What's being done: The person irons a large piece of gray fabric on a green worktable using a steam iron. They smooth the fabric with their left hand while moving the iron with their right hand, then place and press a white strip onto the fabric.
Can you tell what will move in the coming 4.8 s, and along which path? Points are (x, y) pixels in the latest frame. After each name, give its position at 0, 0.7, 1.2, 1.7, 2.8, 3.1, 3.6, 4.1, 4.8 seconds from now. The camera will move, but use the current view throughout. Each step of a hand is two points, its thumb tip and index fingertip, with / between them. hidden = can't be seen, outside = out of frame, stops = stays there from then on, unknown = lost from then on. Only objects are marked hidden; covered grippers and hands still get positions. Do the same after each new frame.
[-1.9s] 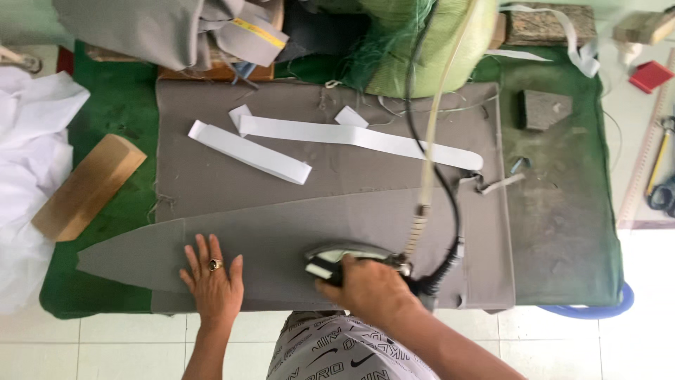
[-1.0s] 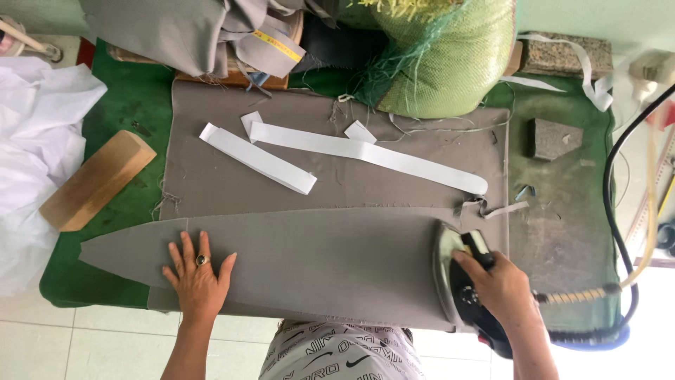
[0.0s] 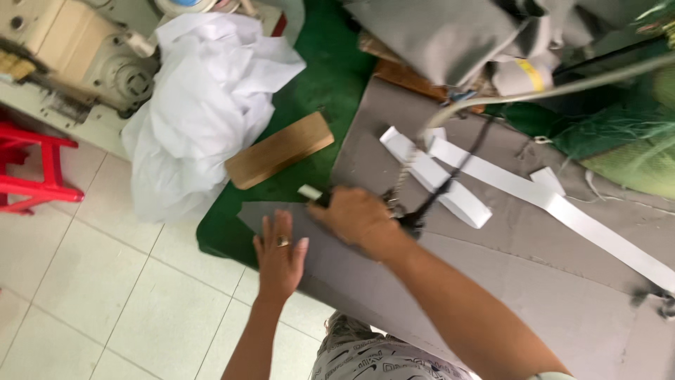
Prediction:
steam iron: (356, 211) (417, 316) (635, 340) (547, 377) (378, 314) (530, 371) outside (636, 360) (497, 301)
left hand: (303, 241)/(285, 214) (326, 270)/(310, 240) (439, 319)/(423, 274) (374, 299)/(347, 264) (326, 366)/(320, 362) (389, 378)/(384, 373) outside outside (337, 289)/(311, 271)
right hand: (308, 209)/(342, 209) (371, 343)/(395, 314) (623, 301)/(642, 315) outside (332, 328)/(370, 314) outside/(510, 362) outside (600, 348)/(614, 342) (459, 285)/(483, 274)

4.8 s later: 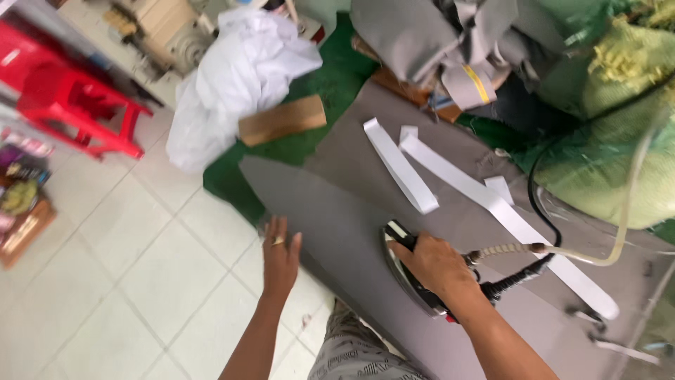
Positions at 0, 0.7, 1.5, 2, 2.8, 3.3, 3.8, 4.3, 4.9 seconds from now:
steam iron: (424, 270) (295, 171) (528, 371) outside outside outside stops
long white strip with rounded end: (498, 208) (498, 208) (498, 208) (498, 208) (498, 208) (493, 208) (544, 221) (476, 328) (385, 298)
left hand: (298, 238)/(283, 222) (260, 192)/(251, 174) (409, 267)/(408, 233) (430, 253)/(429, 235) (409, 228)/(405, 223) (430, 257)/(427, 252) (518, 233)/(530, 177) (354, 237)/(363, 232) (305, 227)/(302, 224)
right hand: (390, 244)/(420, 250) (257, 180)/(289, 188) (505, 357)/outside outside unknown

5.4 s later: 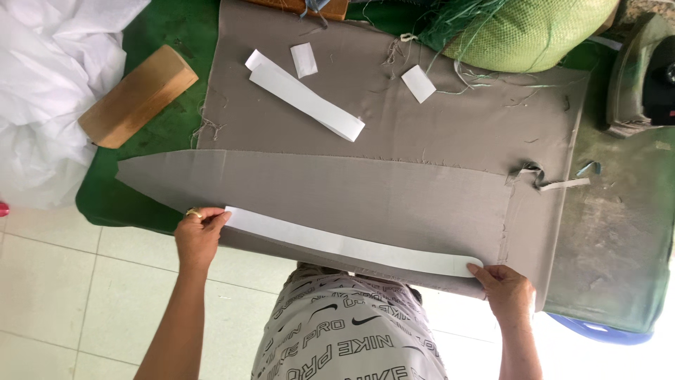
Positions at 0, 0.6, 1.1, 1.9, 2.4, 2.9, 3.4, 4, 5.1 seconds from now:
long white strip with rounded end: (348, 247) (347, 243) (347, 243) (347, 236) (351, 237) (350, 241) (356, 238) (359, 235) (348, 234)
left hand: (229, 213)/(226, 214) (183, 162)/(187, 137) (177, 157)/(171, 158) (303, 248)/(294, 220) (337, 272)/(331, 235) (336, 280)/(332, 240) (321, 265)/(306, 227) (330, 249)/(312, 221) (392, 247)/(346, 236)
right hand: (471, 265)/(479, 280) (493, 187)/(514, 172) (501, 177)/(513, 191) (405, 287)/(428, 250) (396, 289)/(416, 253) (400, 294)/(421, 259) (401, 290)/(424, 255) (407, 286)/(429, 253) unknown

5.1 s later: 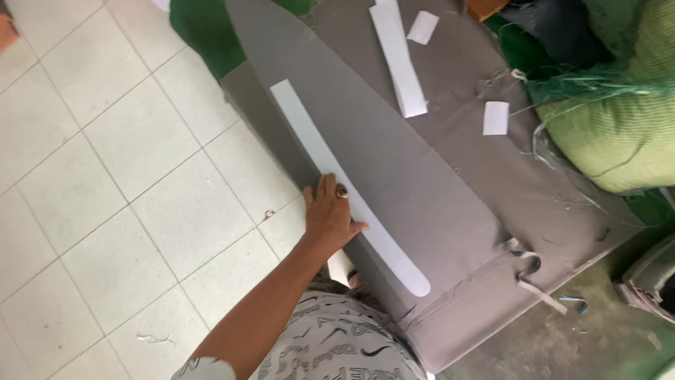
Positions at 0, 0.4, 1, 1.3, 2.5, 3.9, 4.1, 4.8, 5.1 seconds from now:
steam iron: hidden hidden (354, 240) (357, 225) (378, 238) (364, 211) (367, 215) stops
long white strip with rounded end: (343, 192) (343, 191) (332, 179) (330, 173) (338, 179) stops
left hand: (367, 226)/(340, 188) (369, 226)/(341, 202) (340, 201)/(338, 199) (339, 191)/(333, 176) (335, 184)/(325, 157) (349, 202)/(326, 159) (348, 202)/(326, 157) (350, 202)/(324, 143) (350, 200)/(324, 147)

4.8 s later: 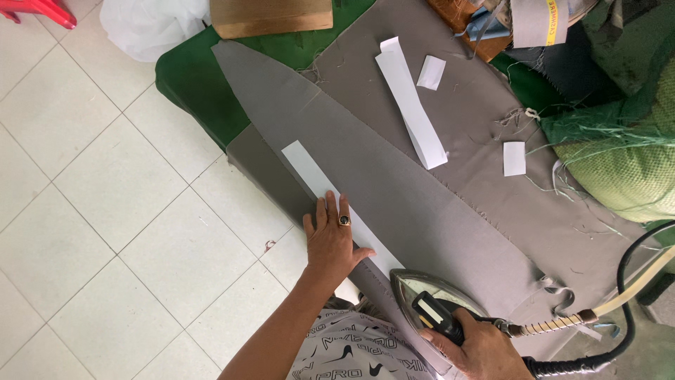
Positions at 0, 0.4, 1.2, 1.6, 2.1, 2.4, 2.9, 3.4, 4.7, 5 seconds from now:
steam iron: (443, 319) (443, 318) (442, 316) (482, 361) (484, 359) (497, 378) (399, 282) (396, 268) (404, 270) (398, 266)
long white strip with rounded end: (361, 234) (361, 234) (362, 234) (368, 247) (368, 244) (368, 241) (351, 223) stops
left hand: (375, 252)/(342, 197) (375, 250)/(342, 200) (373, 250)/(341, 199) (373, 247)/(339, 196) (372, 248)/(338, 196) (373, 248)/(340, 197) (350, 213)/(340, 199) (327, 198)/(320, 175) (329, 209)/(312, 165) (329, 196)/(312, 166)
right hand: (428, 335)/(455, 332) (427, 332)/(455, 333) (423, 334)/(451, 326) (464, 377)/(491, 369) outside/(493, 371) outside (376, 283)/(410, 288) (379, 276)/(406, 284) (370, 277)/(395, 268) (369, 277)/(398, 280)

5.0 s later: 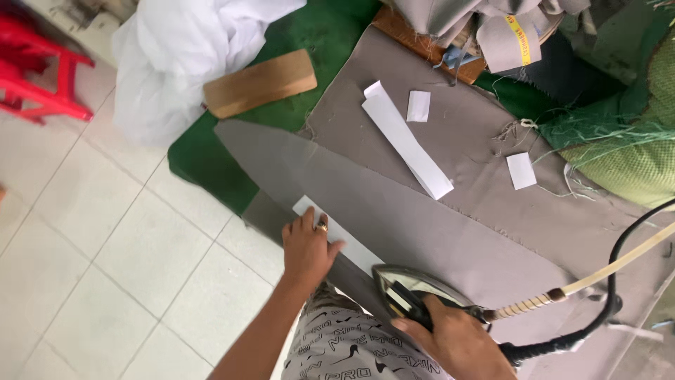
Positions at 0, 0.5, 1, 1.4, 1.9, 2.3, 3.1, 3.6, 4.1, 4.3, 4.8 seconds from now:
steam iron: (424, 306) (424, 306) (486, 357) (490, 355) (385, 275) (361, 256) (358, 255) (358, 253) (355, 251) stops
long white strip with rounded end: (367, 260) (367, 261) (398, 285) (398, 286) (336, 235) (313, 212) stops
left hand: (343, 242)/(321, 216) (361, 256)/(323, 216) (357, 254)/(321, 216) (359, 254)/(323, 215) (324, 230)/(321, 217) (290, 211)/(289, 191) (305, 211)/(284, 181) stops
right hand: (397, 323)/(427, 320) (395, 318)/(425, 316) (455, 379)/(484, 370) (467, 379)/(493, 373) (351, 286)/(388, 283) (335, 261)/(372, 262) (335, 256)/(367, 259) (332, 254)/(365, 257) (330, 252)/(364, 253) (328, 253)/(361, 254) (325, 249)/(359, 250)

